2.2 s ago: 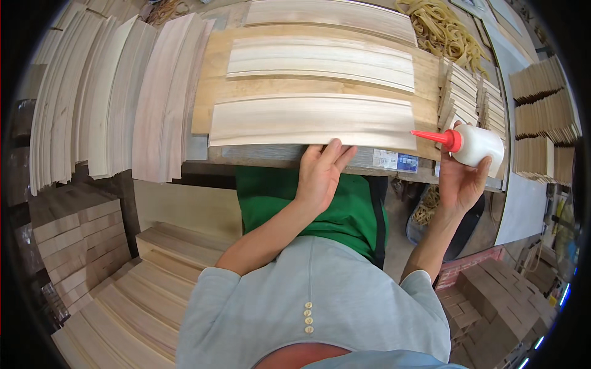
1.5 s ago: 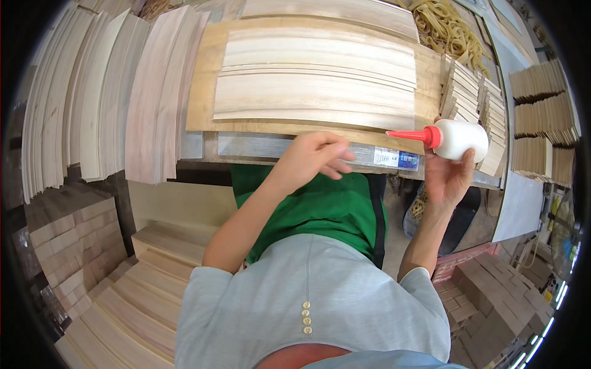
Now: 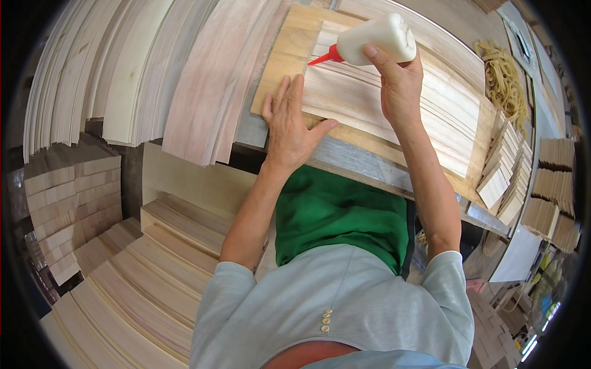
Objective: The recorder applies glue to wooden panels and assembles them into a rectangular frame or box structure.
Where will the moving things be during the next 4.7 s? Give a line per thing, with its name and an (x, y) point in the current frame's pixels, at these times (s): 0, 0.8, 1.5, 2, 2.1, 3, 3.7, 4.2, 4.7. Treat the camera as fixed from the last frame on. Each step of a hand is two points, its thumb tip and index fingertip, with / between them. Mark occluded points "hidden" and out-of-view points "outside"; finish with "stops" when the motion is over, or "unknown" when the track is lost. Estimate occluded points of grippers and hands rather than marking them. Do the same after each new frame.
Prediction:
white glue bottle with red nozzle: (371, 42) (466, 103) (520, 160) (518, 141) (516, 135) (512, 154) (504, 194) (500, 208) (506, 109)
right hand: (369, 46)/(384, 28) (465, 109)/(480, 92) (520, 163)/(527, 154) (523, 143)/(524, 140) (520, 136)/(522, 135) (516, 154)/(521, 155) (506, 198)/(513, 194) (504, 213)/(510, 207) (521, 127)/(514, 93)

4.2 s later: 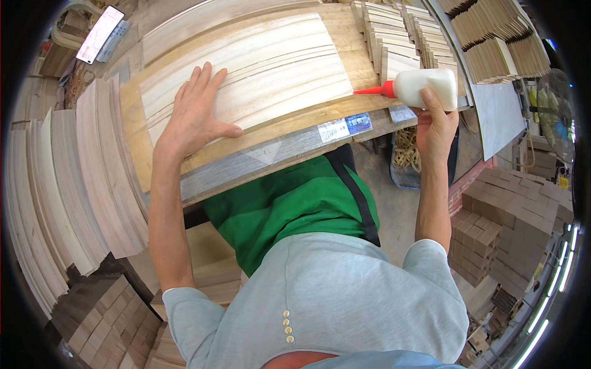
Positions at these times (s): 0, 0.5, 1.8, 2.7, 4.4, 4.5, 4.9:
white glue bottle with red nozzle: (421, 89) outside (122, 97) (123, 47) outside outside outside
left hand: (233, 134)/(222, 70) (252, 125)/(232, 67) (263, 119)/(241, 62) unknown
right hand: (427, 90)/(433, 78) outside (125, 96)/(117, 87) (121, 49)/(118, 37) (322, 4)/outside (316, 9)/outside (396, 67)/(392, 57)

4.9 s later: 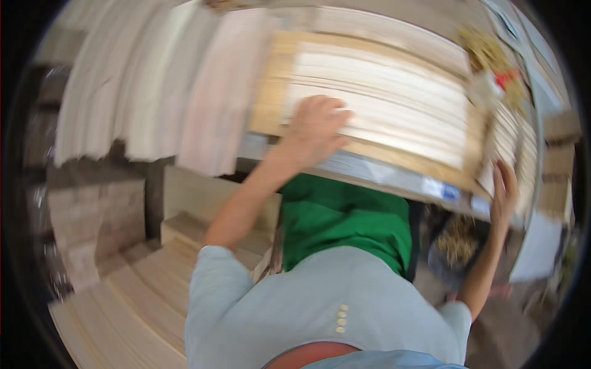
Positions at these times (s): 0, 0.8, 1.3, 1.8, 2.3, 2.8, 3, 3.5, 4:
thin pinkish plywood sheet: (217, 88) (229, 47) (393, 97) (380, 89) (385, 88) (385, 86) (382, 85) (382, 91) (390, 93)
left hand: (332, 136)/(339, 111) (222, 110)/(200, 81) (306, 96)/(315, 80) (294, 77)/(294, 64) (297, 74)/(298, 63) (299, 73)/(299, 62) (297, 70)/(295, 59) (358, 82)/(359, 66) (372, 86)/(371, 77)
right hand: (495, 168)/(496, 159) (463, 140)/(471, 116) (466, 130)/(468, 122) (469, 121)/(469, 113) (472, 122)/(472, 116) (471, 122)/(473, 115) (471, 122)/(472, 115) (463, 122)/(465, 111) (482, 182)/(508, 181)

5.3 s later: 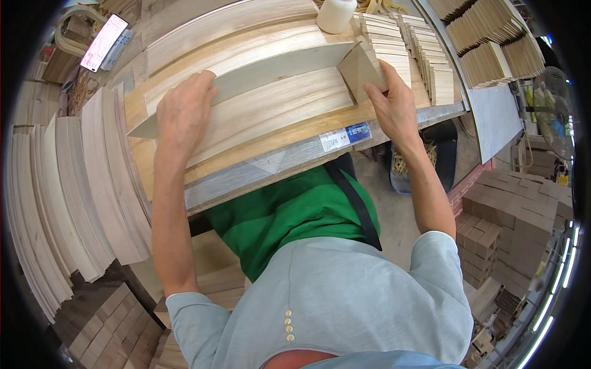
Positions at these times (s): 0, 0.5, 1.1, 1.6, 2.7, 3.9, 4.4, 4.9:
thin pinkish plywood sheet: (249, 77) (246, 76) (244, 76) (244, 76) (244, 76) (226, 84) (223, 85) (226, 89)
small wooden end piece: (397, 70) (397, 70) (392, 75) (350, 96) (141, 160) (140, 154) (138, 156) (141, 161)
left hand: (213, 89)/(208, 81) (212, 89)/(206, 82) (225, 103)/(208, 64) (350, 138)/(331, 103) (149, 167)/(136, 161) (153, 163)/(142, 159) (152, 164)/(139, 160) (135, 162)/(112, 149)
right hand: (369, 86)/(377, 63) (358, 87)/(368, 60) (394, 84)/(415, 68) (393, 109)/(384, 90) (371, 68)/(368, 48) (218, 80)/(201, 69) (219, 85)/(196, 85) (220, 82)/(203, 65)

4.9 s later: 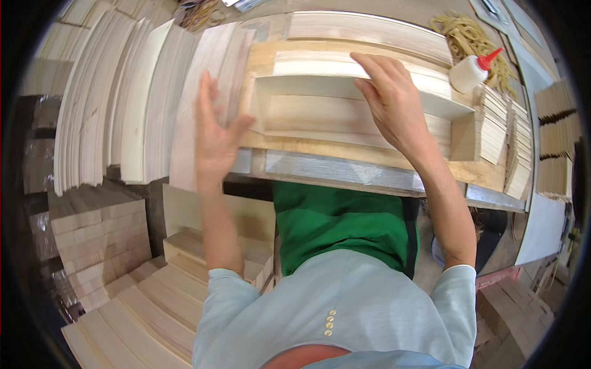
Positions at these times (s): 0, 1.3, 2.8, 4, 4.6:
long grooved wooden panel: (346, 65) (374, 7) (396, 107) (364, 97) (369, 102)
thin pinkish plywood sheet: (356, 89) (373, 91) hidden hidden hidden
left hand: (251, 103)/(231, 79) (274, 2)/(274, 1) (307, 136)/(344, 69) (239, 132)/(261, 63) (246, 135)/(263, 69)
right hand: (368, 82)/(361, 61) (521, 151)/(522, 126) (468, 170)/(475, 100) (472, 179)/(476, 107) (474, 179)/(480, 109)

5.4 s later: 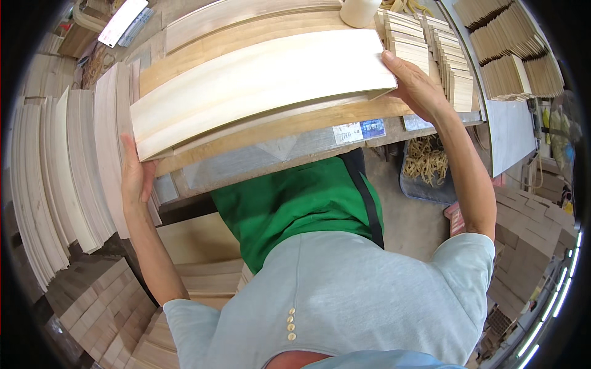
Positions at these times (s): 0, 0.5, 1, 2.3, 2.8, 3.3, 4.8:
long grooved wooden panel: (272, 120) (274, 136) (276, 155) (257, 46) (245, 37) stops
long grooved wooden panel: (260, 81) (271, 116) (269, 115) (274, 106) (253, 97) stops
thin pinkish plywood sheet: hidden hidden hidden (268, 74) (246, 66) stops
small wooden end piece: (380, 93) hidden hidden (385, 49) stops
small wooden end piece: (159, 155) hidden hidden (141, 114) (135, 115) stops
tan rubber band: hidden hidden hidden outside outside hidden (233, 128)
left hand: (124, 133)/(148, 122) (137, 162)/(157, 149) (135, 165)/(158, 151) (134, 128)/(134, 98) (112, 189)/(105, 159) (372, 68)/outside (149, 172)/(139, 145)
right hand: (387, 53)/(373, 62) (398, 83)/(380, 87) (400, 81)/(381, 83) outside/(407, 0) outside (459, 2)/(457, 18) (404, 74)/(396, 58)

